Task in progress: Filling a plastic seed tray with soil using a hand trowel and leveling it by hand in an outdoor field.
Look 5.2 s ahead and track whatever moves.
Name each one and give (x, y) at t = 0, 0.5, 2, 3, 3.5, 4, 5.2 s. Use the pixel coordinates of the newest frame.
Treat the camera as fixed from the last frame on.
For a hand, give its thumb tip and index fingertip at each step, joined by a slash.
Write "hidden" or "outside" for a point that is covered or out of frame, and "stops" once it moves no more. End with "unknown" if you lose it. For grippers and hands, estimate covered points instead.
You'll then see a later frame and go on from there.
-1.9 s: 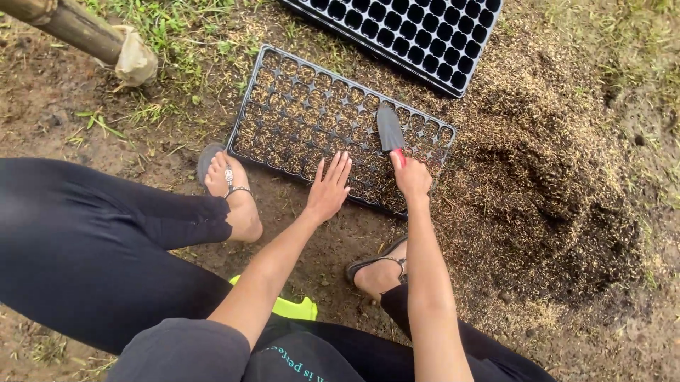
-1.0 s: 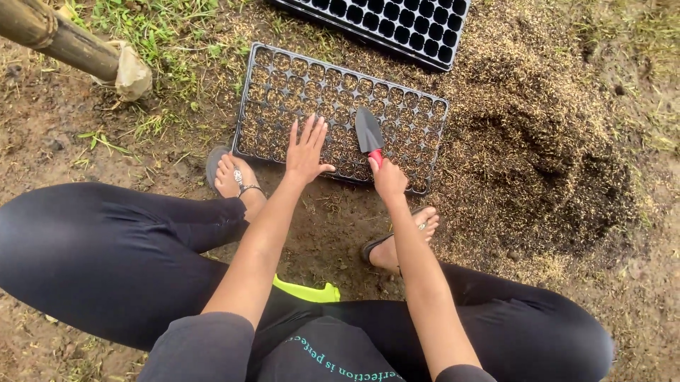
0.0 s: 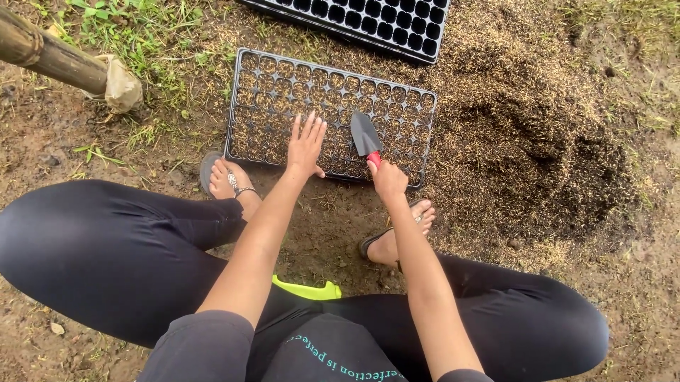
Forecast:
red-handled hand trowel: (369, 144) (370, 139) (370, 138) (365, 135) (376, 130) (363, 135) (383, 144)
right hand: (367, 162)/(380, 171) (371, 157)/(386, 164) (370, 153)/(386, 163) (363, 152)/(378, 161) (373, 143)/(387, 156) (361, 153)/(373, 163) (376, 159)/(383, 172)

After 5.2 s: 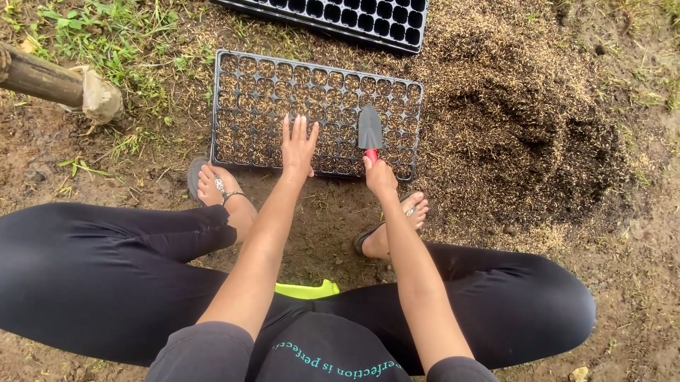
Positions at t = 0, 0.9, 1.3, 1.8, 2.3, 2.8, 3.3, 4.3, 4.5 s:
red-handled hand trowel: (371, 140) (367, 141) (365, 143) (365, 144) (363, 144) (359, 145) (352, 149) (349, 140) (342, 141)
right hand: (364, 156)/(373, 168) (361, 159)/(370, 170) (358, 162)/(369, 173) (357, 163)/(368, 173) (356, 163)/(366, 174) (354, 164)/(366, 173) (349, 168)/(361, 175) (346, 161)/(363, 168) (342, 161)/(359, 167)

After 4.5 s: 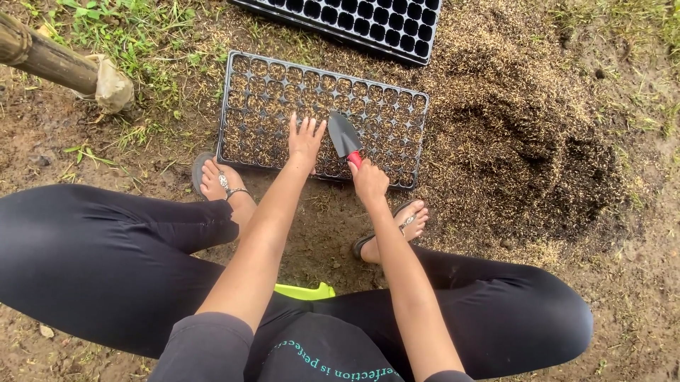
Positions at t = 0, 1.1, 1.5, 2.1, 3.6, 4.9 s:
red-handled hand trowel: (348, 144) (348, 142) (346, 140) (348, 134) (363, 137) (362, 140)

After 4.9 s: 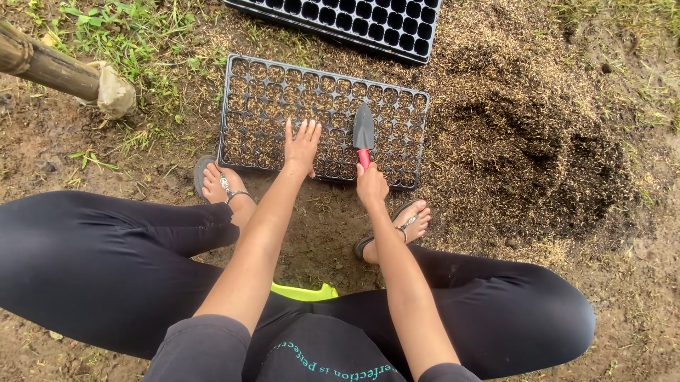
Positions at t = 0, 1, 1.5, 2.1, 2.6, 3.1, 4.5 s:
red-handled hand trowel: (363, 140) (444, 157) (500, 182) stops
soil-filled black seed tray: (324, 121) (324, 121) (324, 121) (324, 121) (334, 122) (330, 117) (372, 78)
left hand: (313, 177)/(320, 124) (448, 161)/(434, 164) (455, 159)/(455, 148) (306, 103)/(303, 106) (223, 109)/(228, 110) (227, 107)/(231, 110) outside
right hand: (356, 165)/(366, 172) (431, 171)/(434, 178) (453, 178)/(461, 190) (421, 148)/(432, 150) (425, 142)/(433, 131) (432, 143)/(439, 146) (520, 123)/(511, 124)

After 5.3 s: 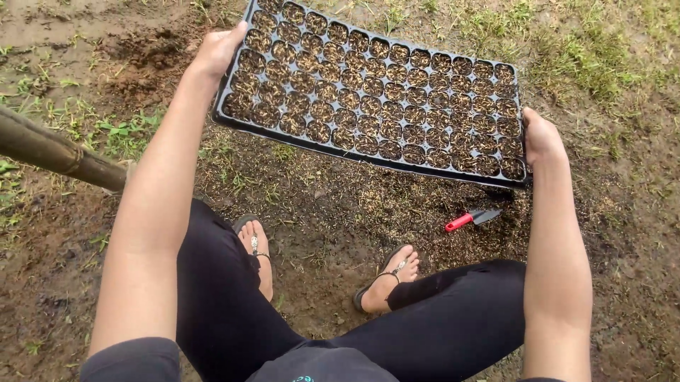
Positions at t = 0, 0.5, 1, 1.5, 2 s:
soil-filled black seed tray: (375, 92) (363, 101) (363, 108) (335, 161) (340, 151)
left hand: (251, 24)/(243, 34) (241, 45)/(243, 64) (243, 51)/(248, 75) (208, 137)/(216, 156) (191, 137)/(187, 137)
right hand: (523, 108)/(527, 120) (501, 115)/(498, 128) (496, 126)/(488, 139) (452, 156)/(443, 170) (461, 142)/(461, 156)

